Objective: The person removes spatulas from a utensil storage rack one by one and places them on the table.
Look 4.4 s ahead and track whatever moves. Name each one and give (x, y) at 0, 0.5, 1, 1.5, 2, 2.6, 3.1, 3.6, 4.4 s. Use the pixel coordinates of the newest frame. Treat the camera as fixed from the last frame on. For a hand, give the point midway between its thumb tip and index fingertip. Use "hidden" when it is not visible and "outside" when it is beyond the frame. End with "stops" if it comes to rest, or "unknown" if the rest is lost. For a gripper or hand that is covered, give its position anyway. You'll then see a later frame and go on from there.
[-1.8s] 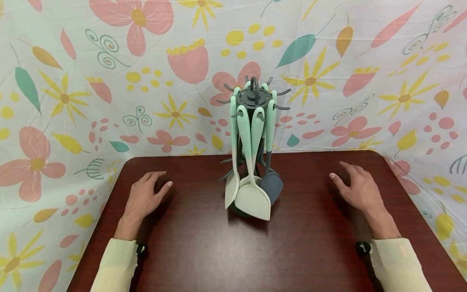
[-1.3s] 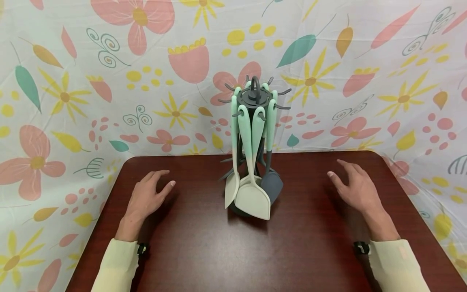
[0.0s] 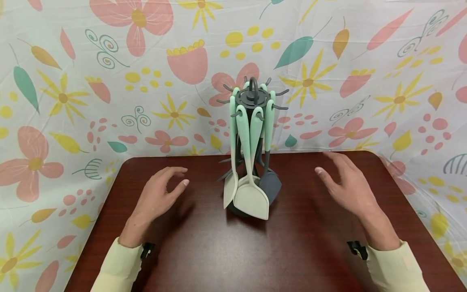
left hand: (195, 176) (203, 176) (211, 175) (219, 173) (228, 169) (233, 166) (239, 167) (243, 164) (252, 163)
right hand: (327, 160) (322, 160) (315, 162) (308, 165) (300, 165) (293, 165) (288, 163) (282, 163) (276, 164)

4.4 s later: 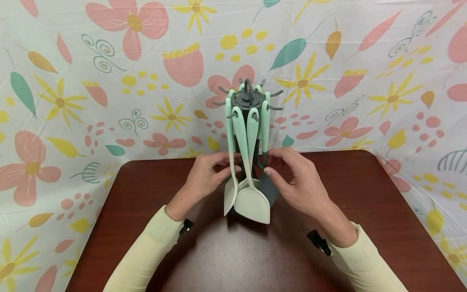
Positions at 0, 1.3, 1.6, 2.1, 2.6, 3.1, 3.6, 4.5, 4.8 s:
dark gray spatula with mint handle: (265, 157) (265, 157) (266, 157) (267, 156) (270, 157) (273, 158) (277, 160) (290, 162) (294, 162)
right hand: (273, 164) (270, 163) (271, 164) (273, 163) (275, 163) (278, 164) (281, 166) (293, 169) (298, 169)

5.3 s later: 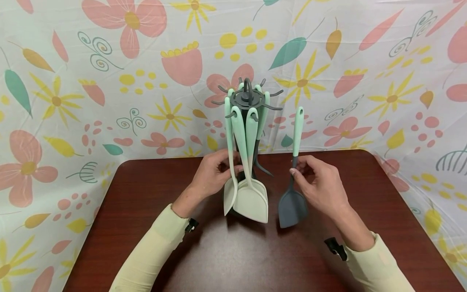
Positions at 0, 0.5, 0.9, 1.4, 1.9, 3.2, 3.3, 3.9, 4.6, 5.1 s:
dark gray spatula with mint handle: (295, 161) (294, 163) (293, 167) (292, 174) (291, 181) (286, 189) stops
right hand: (300, 169) (300, 171) (300, 174) (300, 182) (299, 188) (295, 195) stops

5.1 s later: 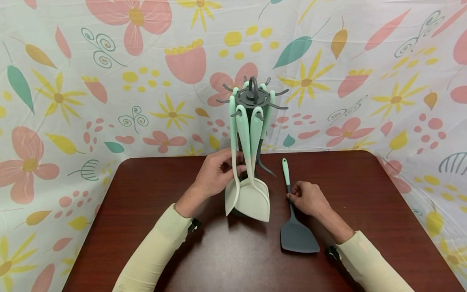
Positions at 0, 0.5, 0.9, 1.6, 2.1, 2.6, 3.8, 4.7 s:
dark gray spatula with mint handle: (290, 191) (290, 192) (289, 191) (292, 218) stops
right hand: (298, 197) (298, 197) (298, 195) (298, 184) (294, 173) (286, 163) (267, 157) (262, 158)

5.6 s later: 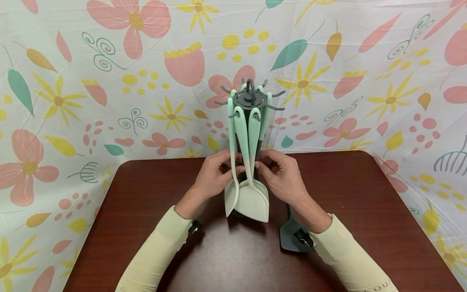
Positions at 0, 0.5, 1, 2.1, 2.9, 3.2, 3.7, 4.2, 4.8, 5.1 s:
dark gray spatula with mint handle: (259, 144) (260, 143) (262, 143) (265, 142) (268, 142) (270, 144) (274, 150) (278, 153) (284, 156) (286, 156)
right hand: (262, 162) (263, 161) (264, 160) (266, 159) (268, 157) (270, 160) (273, 165) (278, 168) (284, 171) (286, 171)

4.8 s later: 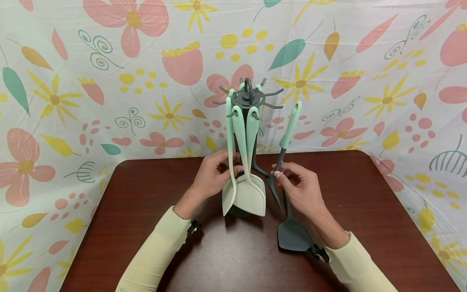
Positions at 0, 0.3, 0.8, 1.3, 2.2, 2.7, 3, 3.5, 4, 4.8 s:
dark gray spatula with mint handle: (282, 156) (284, 155) (287, 157) (290, 158) (294, 159) (296, 161) (297, 163) (294, 166) (293, 173) (296, 179)
right hand: (282, 171) (284, 171) (286, 173) (289, 175) (296, 177) (298, 178) (299, 181) (298, 185) (299, 190) (302, 194)

